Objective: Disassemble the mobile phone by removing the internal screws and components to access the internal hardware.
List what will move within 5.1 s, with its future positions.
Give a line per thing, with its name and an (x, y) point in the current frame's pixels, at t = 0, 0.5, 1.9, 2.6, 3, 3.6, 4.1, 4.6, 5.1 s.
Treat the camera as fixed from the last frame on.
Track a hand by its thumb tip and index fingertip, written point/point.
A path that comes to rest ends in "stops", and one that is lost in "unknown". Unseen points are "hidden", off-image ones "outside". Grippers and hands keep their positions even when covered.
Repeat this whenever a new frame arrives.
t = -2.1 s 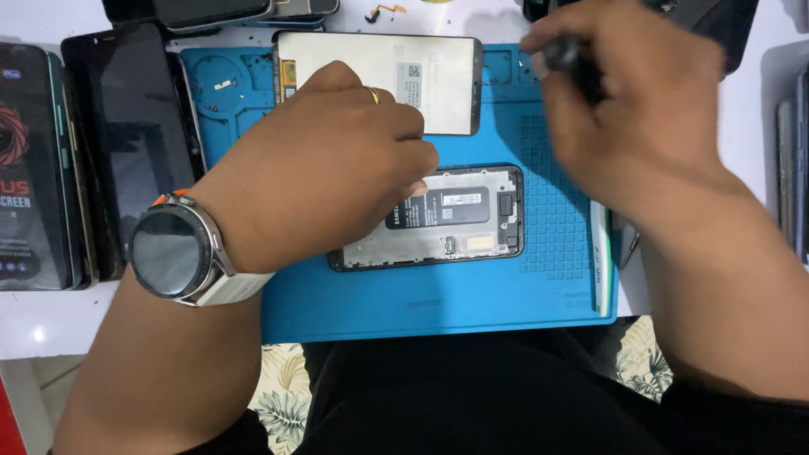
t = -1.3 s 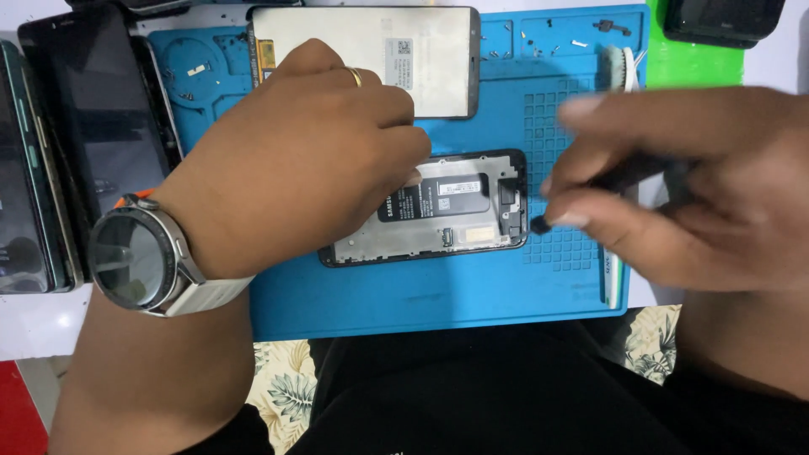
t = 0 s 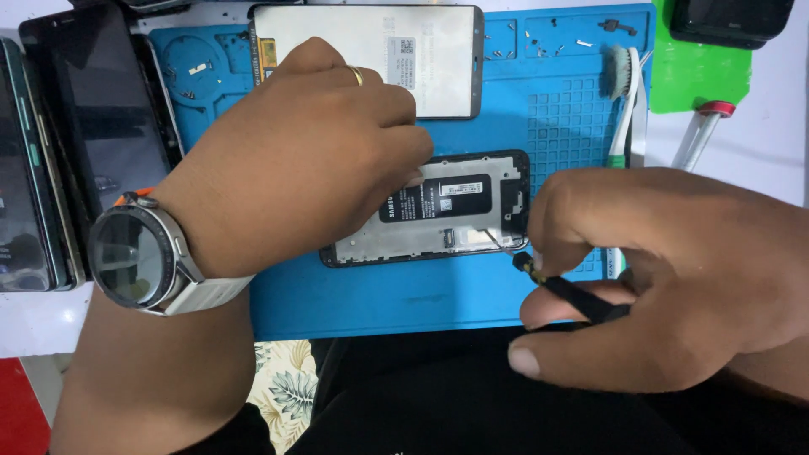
black precision screwdriver: (566, 291) (566, 288) (579, 297) (573, 287) (585, 288) (577, 282) (612, 262) (495, 254) (492, 254)
left hand: (378, 161)/(368, 180) (395, 166)/(374, 174) (386, 166)/(380, 176) (368, 157)/(364, 181) (375, 160)/(367, 179) (369, 161)/(367, 182) (373, 161)/(368, 179) (400, 167)/(374, 176) (390, 165)/(379, 176)
right hand: (532, 360)/(563, 284) (535, 344)/(533, 265) (590, 385)/(515, 367) (604, 384)/(524, 349) (576, 332)/(539, 268) (607, 354)/(528, 334) (588, 261)/(542, 277) (527, 265)/(502, 240) (525, 242)/(537, 243)

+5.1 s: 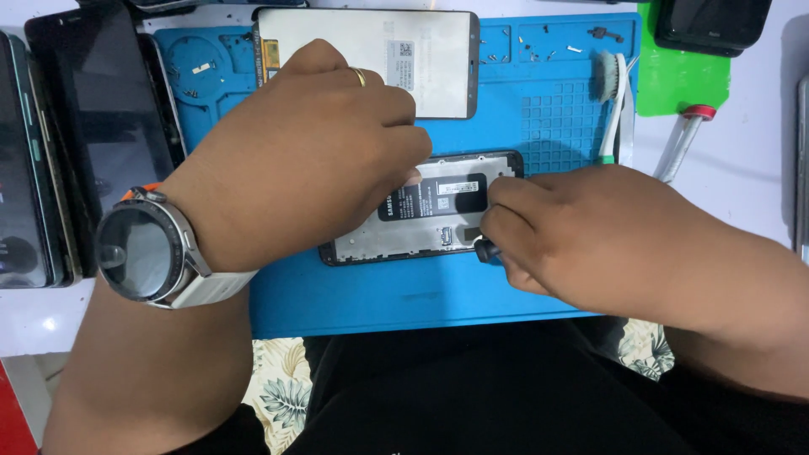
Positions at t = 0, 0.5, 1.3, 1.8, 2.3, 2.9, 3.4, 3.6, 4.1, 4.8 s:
black precision screwdriver: (487, 250) (480, 255) (529, 185) (572, 43) (552, 51) (543, 71) (683, 88) (675, 142) (655, 254) (602, 278)
left hand: (389, 162)/(378, 173) (383, 158)/(369, 181) (364, 160)/(371, 180) (349, 156)/(368, 184) (366, 152)/(371, 186) (396, 171)/(384, 173) (423, 278)/(464, 186) (427, 272)/(459, 182) (430, 259)/(460, 166) (430, 260)/(451, 167)
right hand: (519, 238)/(530, 239) (505, 254)/(515, 235) (551, 186)/(534, 148) (532, 47)/(566, 27) (533, 42)/(549, 28) (544, 81)/(538, 35) (659, 74)/(614, 45) (699, 154)/(651, 77) (637, 279)/(654, 209) (578, 312)/(583, 254)

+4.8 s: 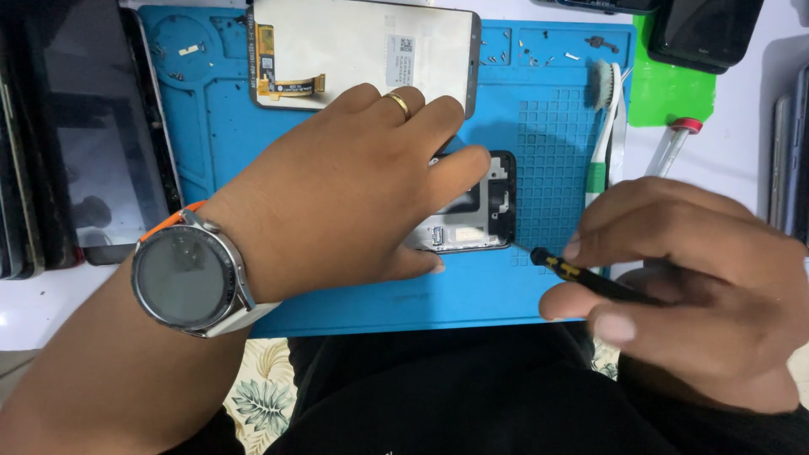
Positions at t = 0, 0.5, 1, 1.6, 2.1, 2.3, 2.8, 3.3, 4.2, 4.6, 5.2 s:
black precision screwdriver: (600, 284) (602, 295) (608, 292) (601, 290) (602, 300) (604, 299) (601, 299) (600, 300) (600, 311) (600, 302) (607, 309)
left hand: (425, 262)/(452, 168) (427, 266)/(457, 167) (423, 267)/(461, 160) (423, 266)/(463, 160) (421, 268)/(463, 160) (422, 267)/(464, 163) (422, 269)/(468, 161) (426, 267)/(471, 157) (423, 268)/(480, 154) (421, 269)/(472, 160) (423, 269)/(473, 158)
right hand: (575, 317)/(581, 260) (557, 331)/(573, 326) (590, 347)/(575, 326) (580, 349)/(533, 277) (567, 355)/(546, 279) (585, 364)/(530, 278) (584, 364)/(560, 277) (582, 351)/(569, 274) (577, 368)/(566, 286) (582, 360)/(525, 284) (587, 372)/(525, 289)

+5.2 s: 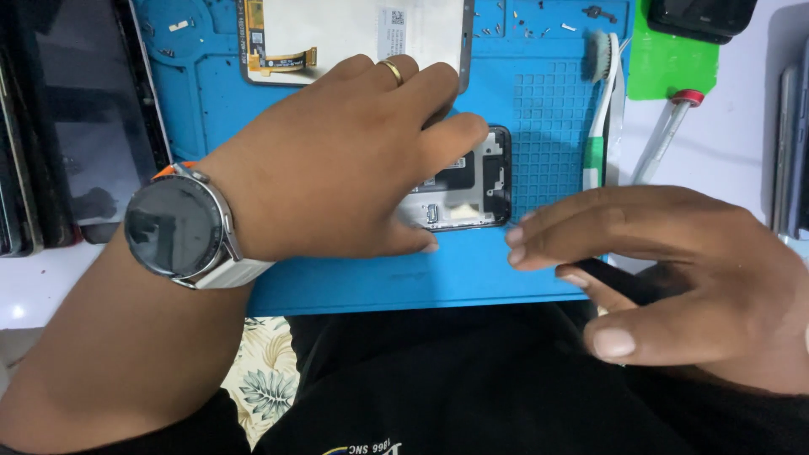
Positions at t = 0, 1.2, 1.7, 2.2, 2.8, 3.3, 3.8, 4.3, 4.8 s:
black precision screwdriver: (604, 273) (603, 268) (603, 260) (606, 261) (607, 265) (702, 178) (700, 124) (714, 108) (670, 224)
left hand: (420, 242)/(470, 126) (419, 240)/(473, 125) (420, 240)/(472, 129) (418, 239)/(473, 127) (420, 240)/(474, 125) (468, 238)/(485, 183) (514, 188)/(493, 212) (510, 204)/(510, 209) (556, 190)/(533, 205)
right hand: (583, 334)/(523, 258) (570, 292)/(588, 317) (583, 285)/(600, 303) (615, 323)/(603, 317) (564, 304)/(607, 317) (666, 177)/(639, 185) (659, 132)/(659, 103) (669, 143)/(735, 24) (582, 204)/(595, 179)

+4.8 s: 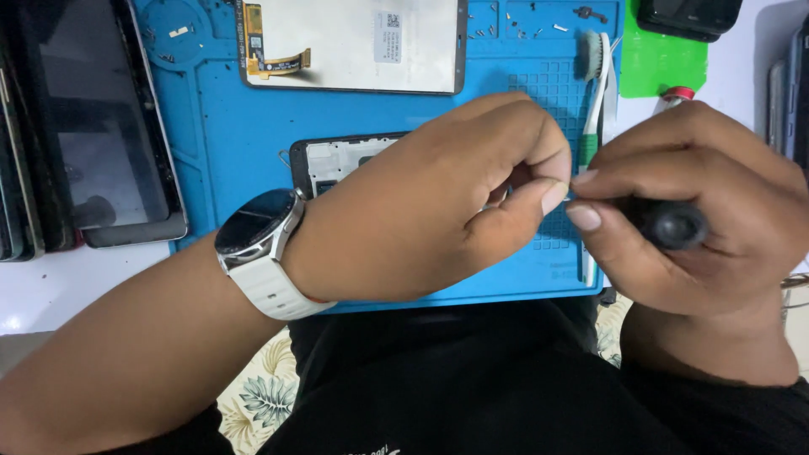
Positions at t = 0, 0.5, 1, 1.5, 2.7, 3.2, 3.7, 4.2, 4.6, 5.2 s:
black precision screwdriver: (657, 220) (657, 210) (646, 194) (632, 204) (649, 187) (619, 191) (577, 203) (611, 190) (655, 169) (623, 185)
left hand: (546, 189)/(524, 203) (559, 198)/(546, 206) (555, 187)/(539, 202) (538, 185)/(518, 199) (541, 187)/(532, 212) (511, 187)/(494, 205) (515, 177)/(482, 212) (498, 177)/(477, 215) (495, 179)/(494, 200) (506, 169)/(499, 189)
right hand: (573, 203)/(585, 178) (588, 188)/(604, 183) (577, 179)/(591, 175) (567, 185)/(581, 174) (563, 176)/(572, 168) (545, 177)/(559, 181) (529, 185)/(552, 186) (559, 176)/(563, 190) (598, 164)/(589, 183) (563, 153)/(563, 162)

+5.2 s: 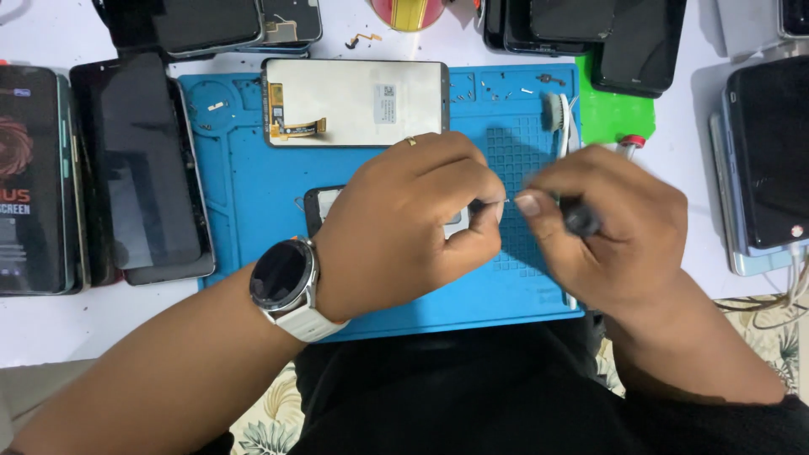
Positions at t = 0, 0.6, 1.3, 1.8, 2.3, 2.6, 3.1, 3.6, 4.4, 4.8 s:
black precision screwdriver: (576, 216) (525, 237) (492, 98) (498, 96) (584, 170) (638, 217) (608, 168) (601, 164) (578, 173) (551, 171)
opened phone body with battery: (398, 220) (398, 220) (398, 220) (398, 220) (398, 220) (398, 220) (405, 210) (423, 217) (439, 217) (440, 217)
left hand: (480, 205)/(474, 221) (483, 212)/(471, 215) (417, 133)/(416, 134) (418, 131)/(416, 133) (444, 202)/(423, 166) (436, 261)/(431, 194) (419, 272)/(415, 199) (419, 275)/(410, 201) (388, 288)/(388, 212) (391, 291)/(389, 210)
right hand: (525, 191)/(528, 199) (511, 208)/(517, 207) (504, 107)/(482, 76) (502, 99)/(483, 78) unknown

